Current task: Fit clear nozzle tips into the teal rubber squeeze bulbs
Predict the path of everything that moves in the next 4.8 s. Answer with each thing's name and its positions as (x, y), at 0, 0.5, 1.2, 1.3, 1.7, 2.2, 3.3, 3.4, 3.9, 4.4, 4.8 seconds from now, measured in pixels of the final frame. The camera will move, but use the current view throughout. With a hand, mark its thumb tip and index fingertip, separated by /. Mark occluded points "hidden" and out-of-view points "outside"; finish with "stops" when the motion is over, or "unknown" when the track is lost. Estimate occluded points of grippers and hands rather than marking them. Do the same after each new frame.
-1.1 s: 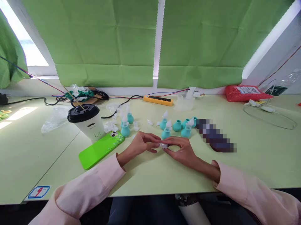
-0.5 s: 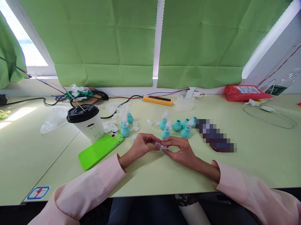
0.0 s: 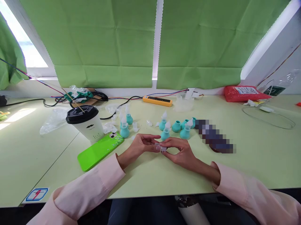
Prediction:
clear plastic nozzle: (161, 148) (162, 147) (159, 140) (158, 140) (159, 141) (153, 137) (161, 147) (161, 147) (162, 151) stops
teal rubber squeeze bulb: (193, 122) (193, 122) (193, 122) (193, 122) (194, 122) (208, 100) (171, 149) (171, 148) (169, 153) (171, 154) (175, 155)
left hand: (160, 149)/(162, 138) (161, 145)/(164, 142) (155, 139)/(158, 136) (155, 139)/(157, 137) (156, 139)/(159, 137) (155, 138)/(158, 135) (163, 153)/(163, 148) (163, 152)/(162, 146) (163, 156)/(166, 151) (162, 157)/(171, 155) (163, 157)/(171, 153)
right hand: (163, 150)/(159, 147) (163, 151)/(159, 144) (198, 107)/(195, 99) (195, 115)/(193, 106) (194, 123)/(190, 118) (209, 101)/(217, 99) (166, 149)/(170, 149) (166, 148)/(168, 147) (166, 155)/(167, 156) (170, 163)/(170, 160) (170, 165)/(170, 161)

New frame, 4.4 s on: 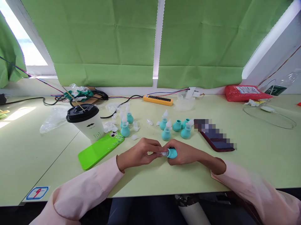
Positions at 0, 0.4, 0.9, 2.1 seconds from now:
clear plastic nozzle: (164, 153) (166, 152) (159, 141) (159, 141)
teal rubber squeeze bulb: (173, 153) (177, 154) (172, 144) (172, 145)
small translucent nozzle tip: (135, 137) (135, 137) (135, 137) (145, 132)
left hand: (163, 156)/(172, 154) (165, 157)/(173, 153) (163, 147)/(163, 141) (147, 134)/(150, 128)
right hand: (172, 162)/(172, 160) (172, 165)/(172, 161) (169, 146)/(166, 142) (161, 148)/(161, 144)

